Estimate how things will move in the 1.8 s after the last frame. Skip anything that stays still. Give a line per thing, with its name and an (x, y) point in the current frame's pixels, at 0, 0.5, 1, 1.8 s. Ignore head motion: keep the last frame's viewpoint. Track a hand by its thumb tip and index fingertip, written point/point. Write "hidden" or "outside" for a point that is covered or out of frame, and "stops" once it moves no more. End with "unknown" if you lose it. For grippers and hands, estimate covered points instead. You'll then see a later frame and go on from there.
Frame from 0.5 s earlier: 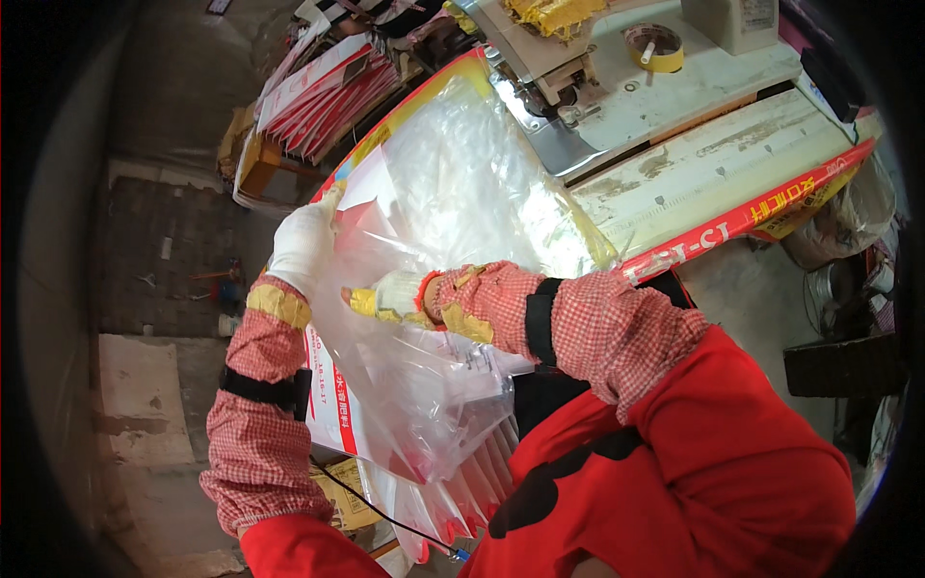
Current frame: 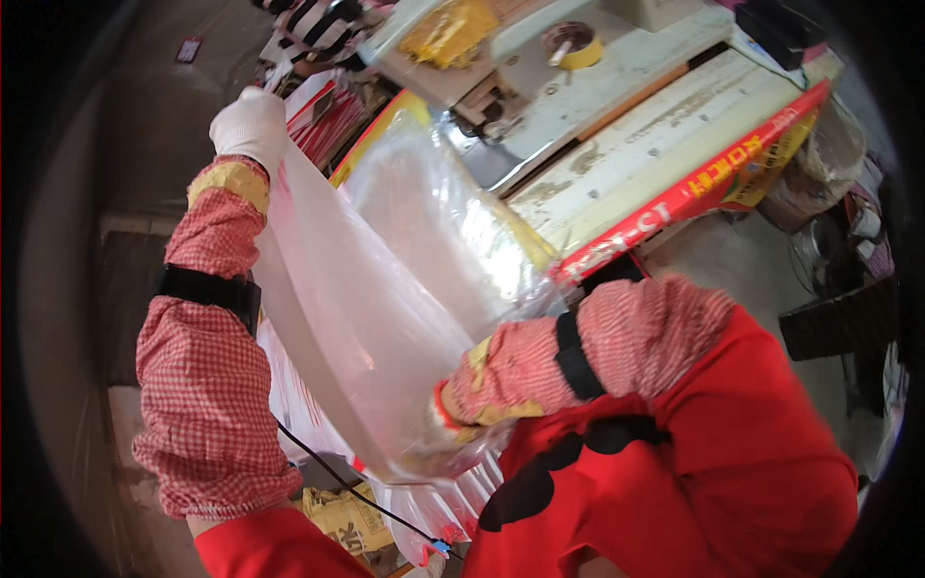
clear plastic liner bag: (393, 325) (454, 271) (439, 273) (503, 237)
white woven sack with red print: (311, 354) (393, 372) (396, 381) (478, 340)
left hand: (258, 112)/(253, 115) (317, 105)/(307, 114) (327, 113)/(320, 117) (439, 138)/(442, 132)
right hand: (341, 384)/(367, 386) (563, 250)/(569, 222) (470, 287)/(474, 267) (601, 276)/(598, 267)

